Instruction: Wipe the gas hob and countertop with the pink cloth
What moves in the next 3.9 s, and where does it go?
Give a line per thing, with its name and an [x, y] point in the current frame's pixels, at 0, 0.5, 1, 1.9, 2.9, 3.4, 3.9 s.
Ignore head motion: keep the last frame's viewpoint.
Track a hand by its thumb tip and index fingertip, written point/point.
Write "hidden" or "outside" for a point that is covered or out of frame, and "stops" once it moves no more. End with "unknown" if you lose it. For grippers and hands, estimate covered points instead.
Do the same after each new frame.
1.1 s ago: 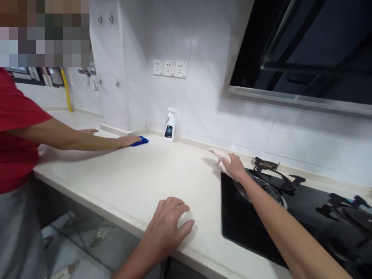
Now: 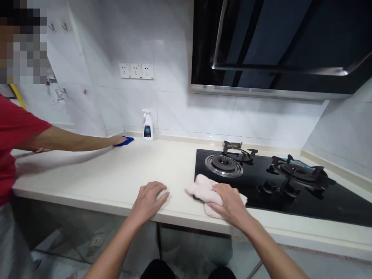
pink cloth: [210, 194] [264, 201] [183, 198] [197, 200] [191, 185] [186, 161] [188, 161]
left hand: [166, 194]/[167, 192] [168, 194]/[169, 192] [166, 192]/[167, 189] [167, 191]/[168, 192] [195, 192]/[190, 179] [189, 157]/[186, 155] [197, 157]/[196, 156]
right hand: [210, 203]/[210, 195] [265, 210]/[262, 201] [182, 205]/[180, 197] [194, 199]/[195, 195] [236, 212]/[233, 201] unknown

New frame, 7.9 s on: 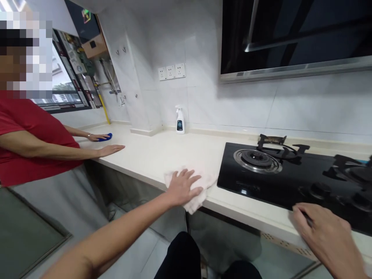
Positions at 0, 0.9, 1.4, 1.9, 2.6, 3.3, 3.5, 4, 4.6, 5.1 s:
pink cloth: [192, 188] [233, 193] [289, 216] [316, 215] [290, 167] [365, 225] outside outside outside [303, 213]
left hand: [200, 190]/[199, 178] [207, 184]/[213, 183] [230, 186]/[235, 182] [234, 193]/[236, 187] [233, 191]/[234, 187] [232, 194]/[234, 186] [232, 195]/[234, 187] [232, 192]/[234, 186] stops
right hand: [297, 215]/[294, 215] [211, 212]/[211, 188] [288, 234]/[291, 214] [315, 207]/[312, 196] [282, 163]/[285, 162] [368, 226]/[365, 218] outside [362, 183]/[358, 181] outside [283, 209]/[287, 199]

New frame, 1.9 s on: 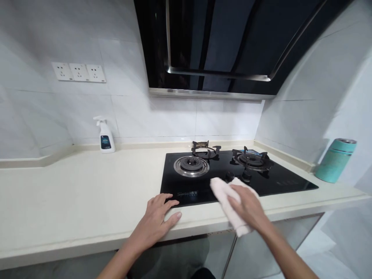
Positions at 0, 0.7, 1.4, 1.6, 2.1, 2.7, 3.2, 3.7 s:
pink cloth: [234, 201] [215, 167] [253, 195] [272, 186] [253, 174] [268, 181] [227, 205] [287, 187]
right hand: [232, 196]/[229, 187] [210, 166]/[212, 164] [254, 195]/[252, 190] [272, 184]/[273, 180] [246, 168]/[245, 166] [259, 174]/[259, 175] [216, 208]/[217, 198] [286, 185]/[286, 185]

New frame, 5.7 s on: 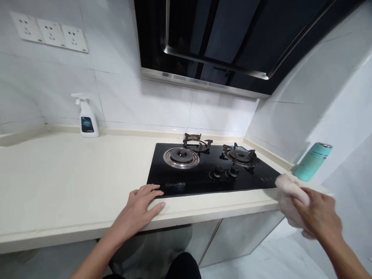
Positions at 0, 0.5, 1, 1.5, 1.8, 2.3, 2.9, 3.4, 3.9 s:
pink cloth: hidden [222, 192] [211, 144] [204, 163] [189, 173] [162, 199] [216, 194] [175, 171] [154, 193]
left hand: [162, 204]/[163, 195] [163, 205]/[164, 196] [161, 206]/[164, 197] [162, 206]/[163, 192] [165, 211]/[164, 189] [139, 183]/[144, 177] [143, 186]/[150, 181] [134, 185]/[137, 177] [134, 188]/[136, 178]

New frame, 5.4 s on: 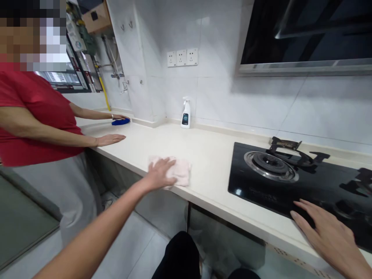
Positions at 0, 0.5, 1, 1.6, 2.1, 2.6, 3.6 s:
pink cloth: [173, 170] [164, 175] [219, 208] [162, 178] [255, 220] [277, 230] outside
left hand: [175, 180]/[176, 163] [169, 190]/[169, 176] [218, 224]/[224, 210] [163, 186]/[165, 172] [258, 239]/[264, 218] [231, 193]/[240, 186] [243, 190]/[239, 183]
right hand: [294, 215]/[293, 205] [291, 211]/[290, 203] [290, 209]/[290, 201] [290, 208]/[288, 201] [332, 226]/[319, 214] [245, 227]/[253, 210] outside

